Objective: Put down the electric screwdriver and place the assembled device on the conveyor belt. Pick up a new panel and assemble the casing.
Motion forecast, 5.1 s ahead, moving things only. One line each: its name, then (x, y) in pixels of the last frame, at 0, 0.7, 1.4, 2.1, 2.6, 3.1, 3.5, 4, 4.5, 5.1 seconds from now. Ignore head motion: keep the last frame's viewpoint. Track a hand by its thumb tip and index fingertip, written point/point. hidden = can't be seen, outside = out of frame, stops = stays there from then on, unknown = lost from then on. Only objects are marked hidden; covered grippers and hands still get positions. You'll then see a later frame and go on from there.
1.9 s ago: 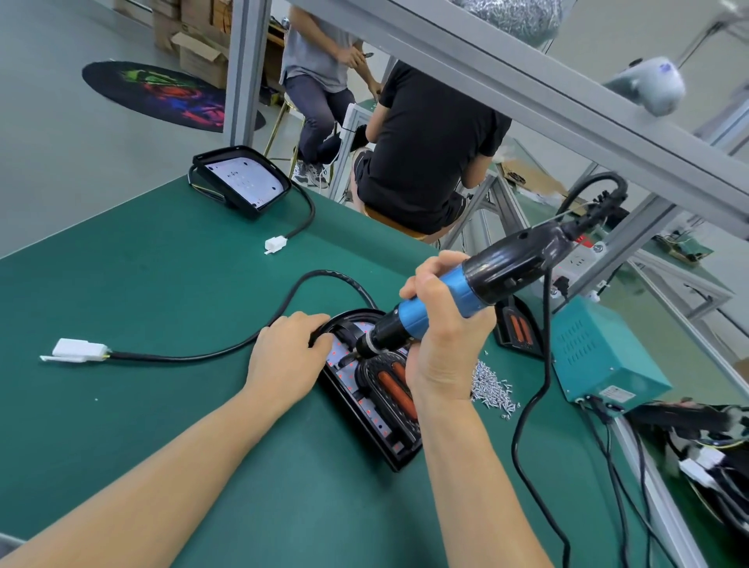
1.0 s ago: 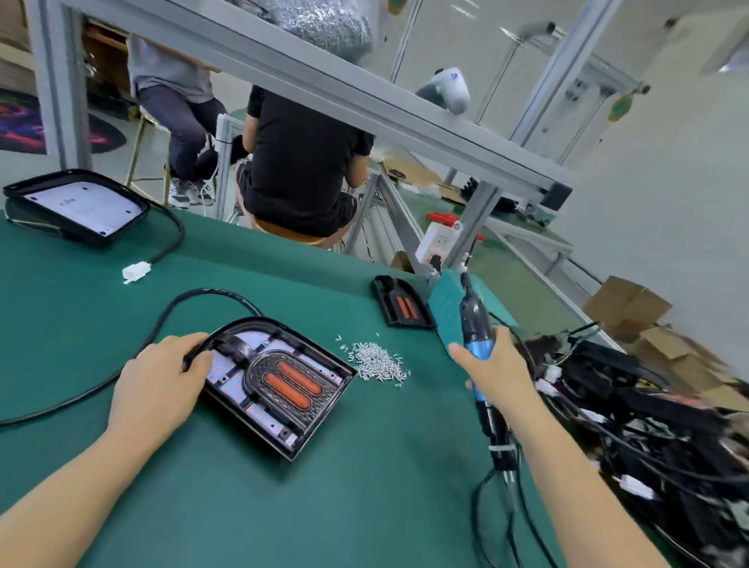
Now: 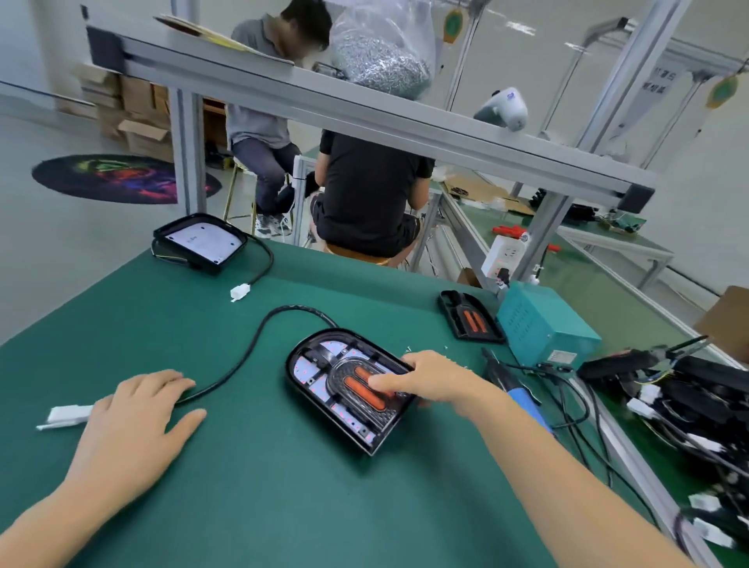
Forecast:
assembled black lamp with orange strips and cable: (351, 386) (368, 313) (509, 293) outside outside outside outside outside outside hidden
left hand: (195, 414)/(188, 393) (305, 270)/(316, 285) (551, 264)/(548, 289) outside outside outside (731, 384)/(748, 369) (578, 338)/(583, 316) (408, 321)/(411, 294) (237, 287)/(225, 252)
right hand: (367, 377)/(380, 375) (387, 329)/(385, 339) (636, 291)/(554, 290) outside outside outside outside (638, 314)/(669, 306) (427, 310)/(450, 296) (308, 339)/(323, 311)

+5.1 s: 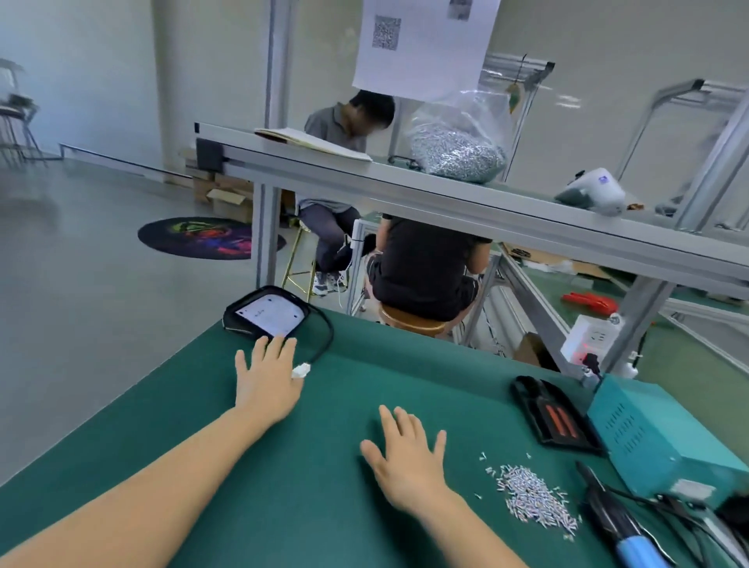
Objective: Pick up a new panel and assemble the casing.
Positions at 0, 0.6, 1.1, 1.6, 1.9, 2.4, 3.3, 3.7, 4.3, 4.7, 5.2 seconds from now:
black housing with white LED panel and cable: (267, 314) (269, 318) (321, 392) (343, 419) (370, 444) (377, 446) (376, 446) (368, 446) (370, 451) (369, 464) (417, 529)
black cover frame with orange strips: (556, 416) (556, 416) (556, 416) (556, 416) (556, 416) (550, 409) (432, 371) (392, 432) (371, 443) (371, 456) (414, 512)
left hand: (298, 370)/(289, 331) (271, 354)/(288, 341) (332, 469)/(356, 449) (336, 411)/(327, 402) (350, 424)/(354, 429) (341, 397)/(355, 408) (339, 400)/(356, 409) (331, 400)/(356, 404) (338, 417)/(350, 416) (339, 415)/(347, 419) (334, 446)/(358, 424)
right hand: (368, 437)/(384, 401) (360, 443)/(374, 413) (387, 414)/(394, 394) (380, 455)/(392, 461) (436, 430)/(435, 437) (523, 431)/(525, 428) (449, 417)/(440, 399) (353, 551)/(360, 519) (339, 485)/(328, 478) (418, 475)/(404, 442) (464, 488)/(435, 470)

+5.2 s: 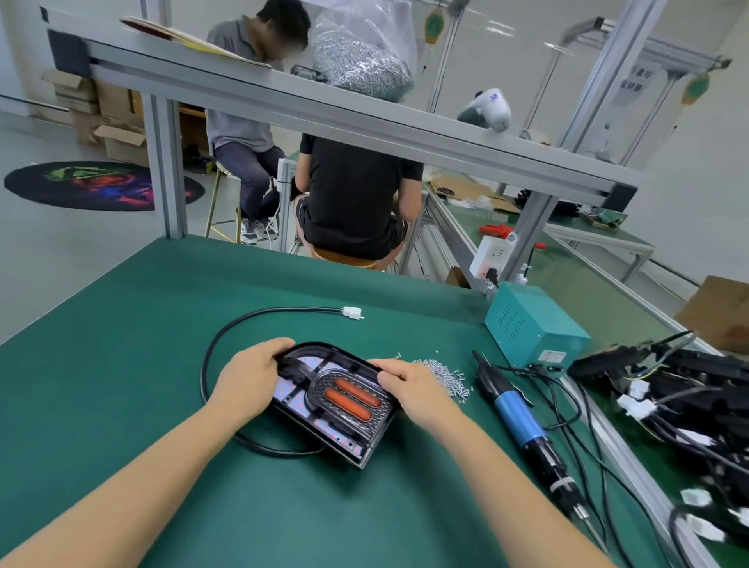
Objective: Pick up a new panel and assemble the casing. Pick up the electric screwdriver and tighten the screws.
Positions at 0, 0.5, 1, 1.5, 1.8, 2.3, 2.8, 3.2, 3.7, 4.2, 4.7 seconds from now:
blue and black electric screwdriver: (518, 417) (514, 408) (510, 398) (507, 395) (507, 395) (507, 395) (540, 377) (593, 289) (546, 278) (544, 279) (497, 284)
small silver screw: hidden hidden hidden hidden hidden hidden hidden hidden (370, 343) (373, 347) (350, 340)
left hand: (263, 360)/(287, 341) (256, 352)/(290, 340) (370, 343)/(381, 339) (391, 387)/(396, 378) (384, 376)/(393, 376) (384, 367)/(390, 367) (408, 345)/(410, 341) (369, 343)/(377, 339) (368, 354)/(378, 352) (370, 358)/(381, 356) (346, 346)/(357, 342)
right hand: (380, 376)/(356, 366) (494, 402)/(518, 373) (492, 400)/(519, 384) (491, 394)/(517, 379) (492, 395)/(518, 379) (491, 394)/(519, 379) (516, 391)/(524, 380) (569, 250)/(587, 251) (525, 243)/(547, 229) (524, 247)/(545, 229) (471, 260)/(502, 232)

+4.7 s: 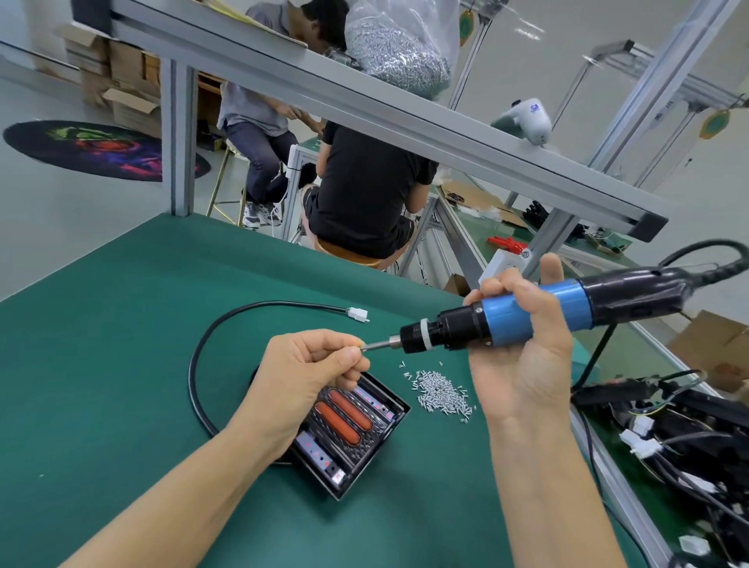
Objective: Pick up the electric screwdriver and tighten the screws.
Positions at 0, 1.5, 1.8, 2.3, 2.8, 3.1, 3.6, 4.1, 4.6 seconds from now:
blue and black electric screwdriver: (538, 312) (460, 308) (448, 305) (439, 303) (436, 302) (427, 299) (420, 297) (413, 300) (447, 319)
black housing with white LED panel and cable: (337, 422) (336, 410) (344, 410) stops
small silver screw: (362, 349) (330, 356) (329, 360) (327, 362) (324, 365) hidden hidden hidden hidden
left hand: (357, 355)/(369, 353) (326, 393)/(282, 321) (332, 398)/(296, 328) (338, 395)/(300, 322) (341, 397)/(302, 321) (343, 394)/(305, 321) (340, 395)/(300, 325) (340, 394)/(300, 326) (337, 392)/(294, 331)
right hand: (506, 280)/(543, 253) (427, 287)/(465, 256) (416, 290)/(455, 254) (409, 286)/(445, 250) (403, 285)/(439, 250) (394, 286)/(427, 246) (383, 275)/(407, 274) (378, 297)/(395, 282) (419, 298)/(451, 278)

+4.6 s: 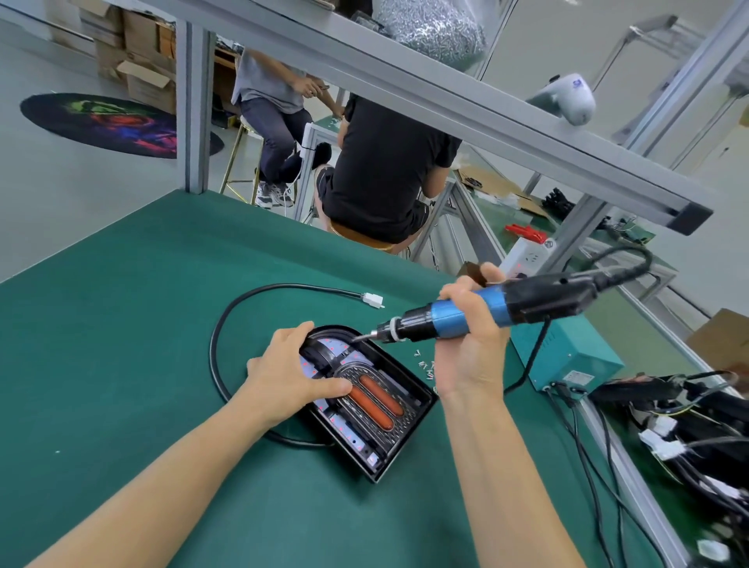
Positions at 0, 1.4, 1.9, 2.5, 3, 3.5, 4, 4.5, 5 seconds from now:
blue and black electric screwdriver: (474, 310) (615, 453) (622, 455) (664, 438) (626, 382) (613, 379) (613, 380) (558, 381) (555, 376)
black housing with white LED panel and cable: (364, 398) (390, 407) (390, 407) (390, 407) (390, 407) (390, 407) (390, 407) (365, 402) (362, 401)
black cover frame with orange strips: (370, 398) (392, 406) (392, 406) (392, 406) (392, 406) (392, 406) (392, 406) (381, 410) (379, 408)
small silver screw: hidden hidden hidden hidden hidden (388, 359) (401, 365) (424, 398) hidden
right hand: (445, 287)/(480, 267) (588, 410)/(594, 408) (597, 410)/(636, 407) (638, 388)/(697, 396) (608, 337)/(653, 327) (582, 328)/(629, 319) (579, 333)/(625, 323) (533, 348)/(567, 339) (523, 346)/(553, 349)

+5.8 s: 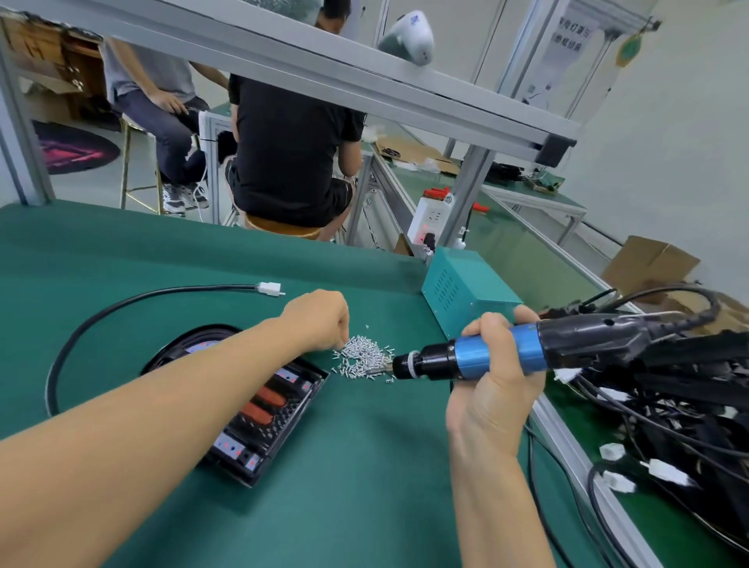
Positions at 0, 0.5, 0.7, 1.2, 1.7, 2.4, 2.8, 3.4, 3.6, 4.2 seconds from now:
blue and black electric screwdriver: (501, 353) (504, 352) (522, 348) (460, 313) (357, 305) (258, 322) (257, 322) (456, 331) (455, 336) (425, 325)
black housing with white LED panel and cable: (243, 402) (243, 402) (243, 402) (243, 402) (243, 402) (228, 402) (230, 403) (243, 403) stops
small silver screw: hidden hidden hidden (260, 353) (163, 374) hidden hidden hidden hidden hidden
left hand: (335, 344)/(346, 343) (315, 348)/(325, 349) (343, 341)/(343, 345) (256, 359)/(255, 364) (157, 355)/(157, 361) (163, 379)/(168, 382) (162, 381)/(167, 385) (335, 335)/(339, 338) (333, 352)/(342, 354) (321, 364)/(333, 363)
right hand: (482, 313)/(518, 307) (488, 314)/(521, 309) (500, 308)/(534, 304) (435, 271)/(467, 256) (320, 270)/(355, 249) (225, 303)/(246, 282) (215, 299)/(244, 266) (432, 302)/(464, 291) (439, 300)/(478, 294) (405, 300)/(437, 288)

